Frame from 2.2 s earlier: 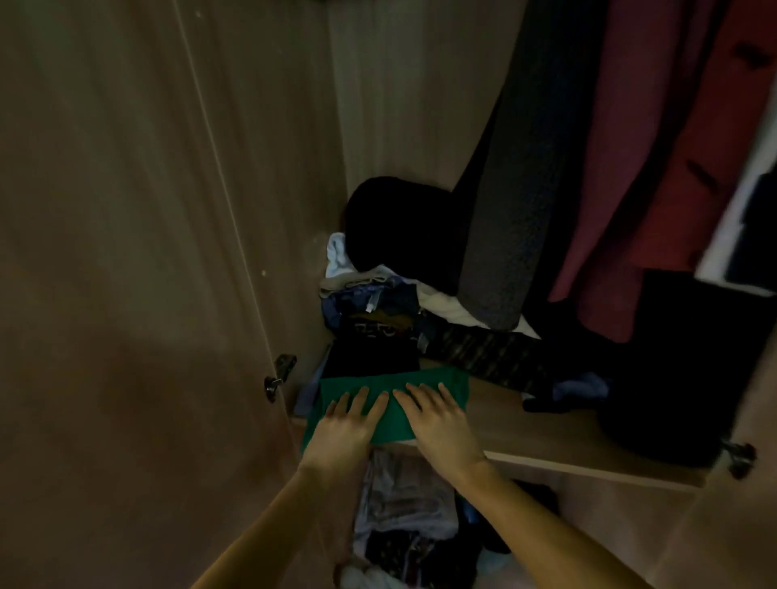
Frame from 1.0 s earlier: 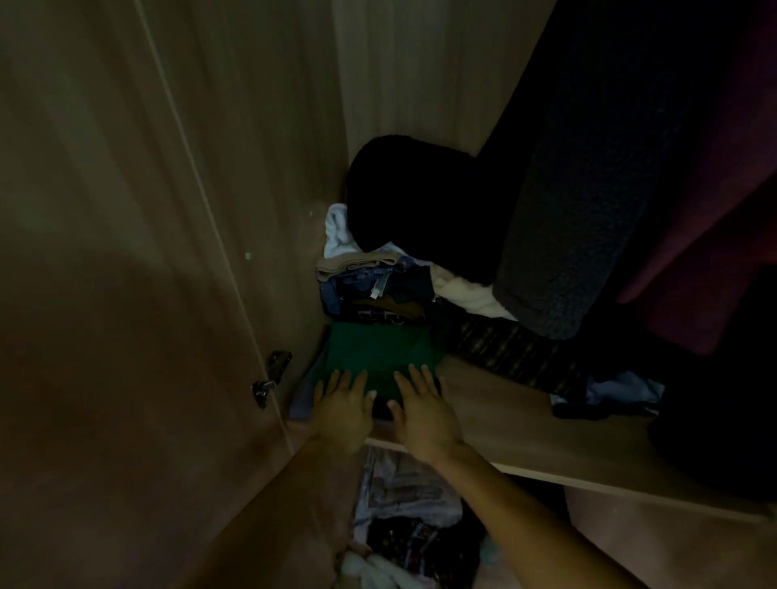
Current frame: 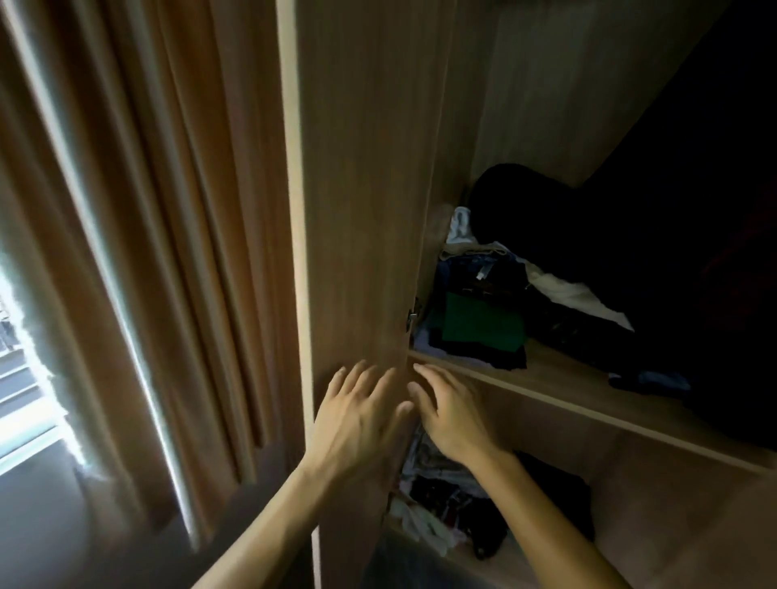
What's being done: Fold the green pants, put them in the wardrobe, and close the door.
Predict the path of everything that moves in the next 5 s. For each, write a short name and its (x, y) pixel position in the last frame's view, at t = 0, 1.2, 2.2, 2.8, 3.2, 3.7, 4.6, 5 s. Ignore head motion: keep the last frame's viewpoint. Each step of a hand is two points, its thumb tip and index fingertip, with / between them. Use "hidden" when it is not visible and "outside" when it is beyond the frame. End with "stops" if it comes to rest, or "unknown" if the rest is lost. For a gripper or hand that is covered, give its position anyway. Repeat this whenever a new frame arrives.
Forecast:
wooden wardrobe door: (361, 231) (303, 219) (572, 221) (526, 213) (527, 203) outside stops
left hand: (405, 399)/(391, 372) (391, 416)/(370, 360) (635, 395)/(607, 319) (613, 349)/(605, 299) (619, 329)/(608, 292) (768, 455)/(731, 422) outside outside
right hand: (412, 381)/(414, 362) (407, 406)/(417, 381) (656, 385)/(647, 364) (622, 333)/(626, 321) (650, 354)/(657, 343) outside outside outside

